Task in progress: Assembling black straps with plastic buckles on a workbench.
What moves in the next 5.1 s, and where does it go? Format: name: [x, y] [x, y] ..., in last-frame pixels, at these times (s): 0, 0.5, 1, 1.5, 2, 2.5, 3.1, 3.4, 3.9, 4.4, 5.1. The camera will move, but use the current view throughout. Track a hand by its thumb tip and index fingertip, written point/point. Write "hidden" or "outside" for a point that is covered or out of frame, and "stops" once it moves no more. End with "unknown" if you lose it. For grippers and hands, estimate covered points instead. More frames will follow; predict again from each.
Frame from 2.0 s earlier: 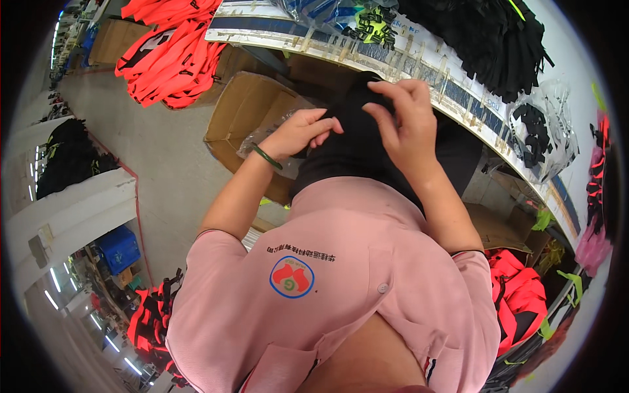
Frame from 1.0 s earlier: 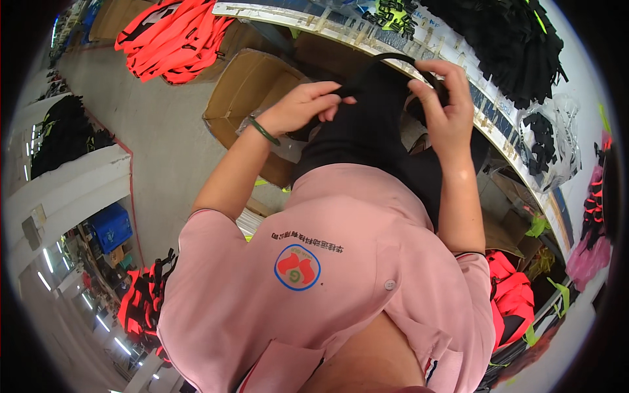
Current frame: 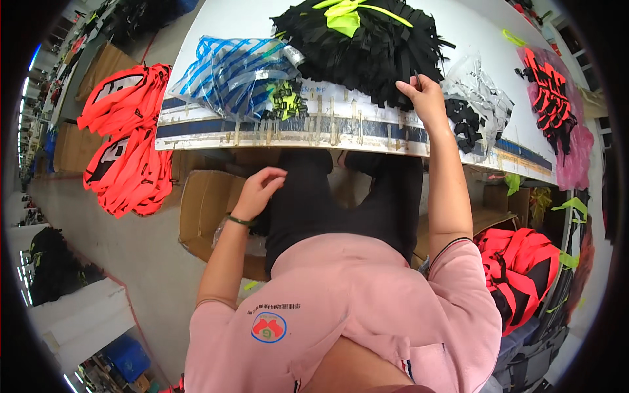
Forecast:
black webbing strap: [415, 83] [367, 144] [364, 148] [362, 154] [355, 159] [338, 173] [342, 175] [342, 179] stops
small black plastic buckle: hidden hidden hidden [296, 97] [346, 149] [332, 168] [338, 162] [337, 161] [335, 164] stops
left hand: [281, 182]/[284, 176] [343, 172]/[342, 171] [296, 110]/[287, 105] [294, 110]/[295, 106] [346, 154]/[346, 134] [328, 170]/[331, 163] [334, 168]/[334, 161] [333, 168]/[332, 160] [330, 171]/[330, 162] [330, 172]/[329, 163] [330, 173]/[329, 167]
right hand: [402, 85]/[414, 89] [387, 117]/[391, 123] [360, 151]/[368, 158] [361, 159]/[367, 161] [358, 163]/[362, 170] [343, 177]/[348, 183] [348, 174]/[349, 179] [345, 172]/[343, 173] [346, 177]/[345, 179] stops

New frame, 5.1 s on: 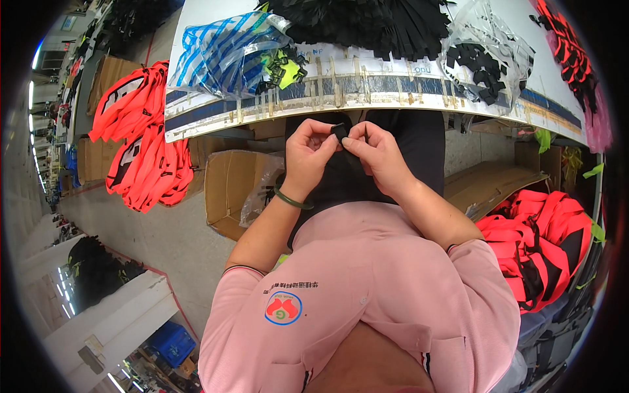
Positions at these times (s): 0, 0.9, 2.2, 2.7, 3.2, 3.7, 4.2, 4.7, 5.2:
black webbing strap: [345, 145] [356, 151] [323, 113] [343, 144] [352, 140] [348, 171] [339, 173] [342, 144] [346, 138]
small black plastic buckle: [338, 129] [344, 135] [337, 126] [342, 150] hidden hidden hidden hidden hidden
left hand: [336, 138]/[334, 131] [339, 148]/[339, 140] [332, 138]/[326, 129] [338, 158]/[334, 149] [346, 179]/[343, 169] [346, 153]/[364, 157] [346, 148]/[353, 154] [338, 147]/[348, 159] [343, 143]/[349, 153]
right hand: [348, 139]/[352, 142] [351, 137]/[350, 135] [341, 138]/[345, 137] [347, 147]/[346, 144] [366, 119]/[367, 117] [358, 141]/[348, 132] [359, 144]/[354, 131] [393, 108]/[392, 97] [481, 93]/[488, 88]

